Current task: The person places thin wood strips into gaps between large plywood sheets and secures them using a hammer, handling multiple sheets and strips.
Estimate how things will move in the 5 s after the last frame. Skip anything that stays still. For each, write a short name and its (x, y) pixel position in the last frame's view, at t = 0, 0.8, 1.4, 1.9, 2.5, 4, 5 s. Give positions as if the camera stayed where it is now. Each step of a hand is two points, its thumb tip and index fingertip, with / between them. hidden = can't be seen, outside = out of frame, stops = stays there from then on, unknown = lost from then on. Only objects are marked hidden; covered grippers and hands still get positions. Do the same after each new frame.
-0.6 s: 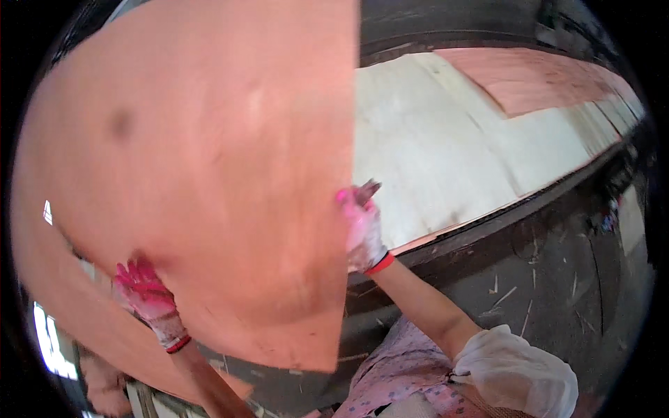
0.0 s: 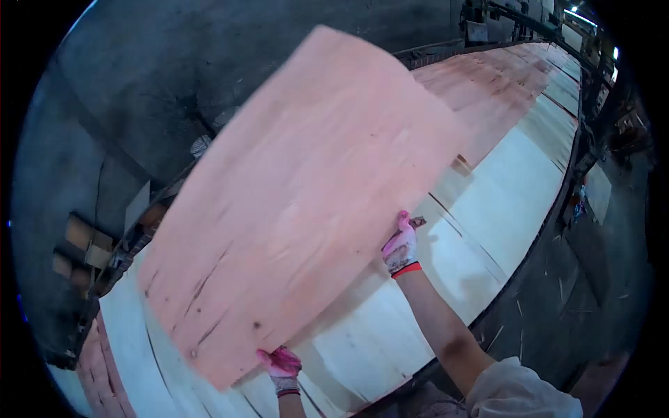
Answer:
large pink veneer sheet: (298, 204) (330, 183) (332, 178) (338, 182) (303, 185) outside outside
small dark metal hammer: (414, 225) (402, 235) (404, 229) (404, 233) (410, 237) outside hidden
left hand: (259, 350)/(273, 344) (251, 330)/(260, 322) (260, 305)/(271, 304) (255, 312)/(268, 308) (267, 310)/(276, 311) outside unknown
right hand: (404, 213)/(397, 209) (398, 214)/(403, 210) (404, 211)/(407, 209) (401, 217)/(401, 215) (407, 214)/(410, 215) outside outside

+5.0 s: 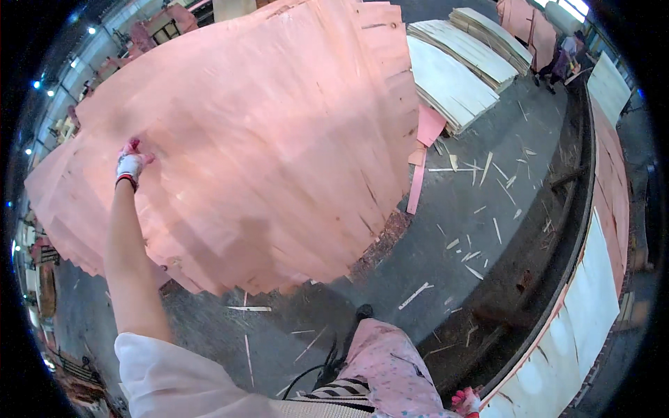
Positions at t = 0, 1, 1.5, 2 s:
large pink veneer sheet: (256, 146) (300, 145) (337, 140) (395, 145)
left hand: (152, 159)/(137, 142) (238, 216)/(224, 225) (285, 205)/(296, 198) (345, 174)/(328, 164)
right hand: (467, 387)/(461, 392) (453, 349)/(451, 349) (437, 340)/(441, 331) (463, 320)/(467, 311)

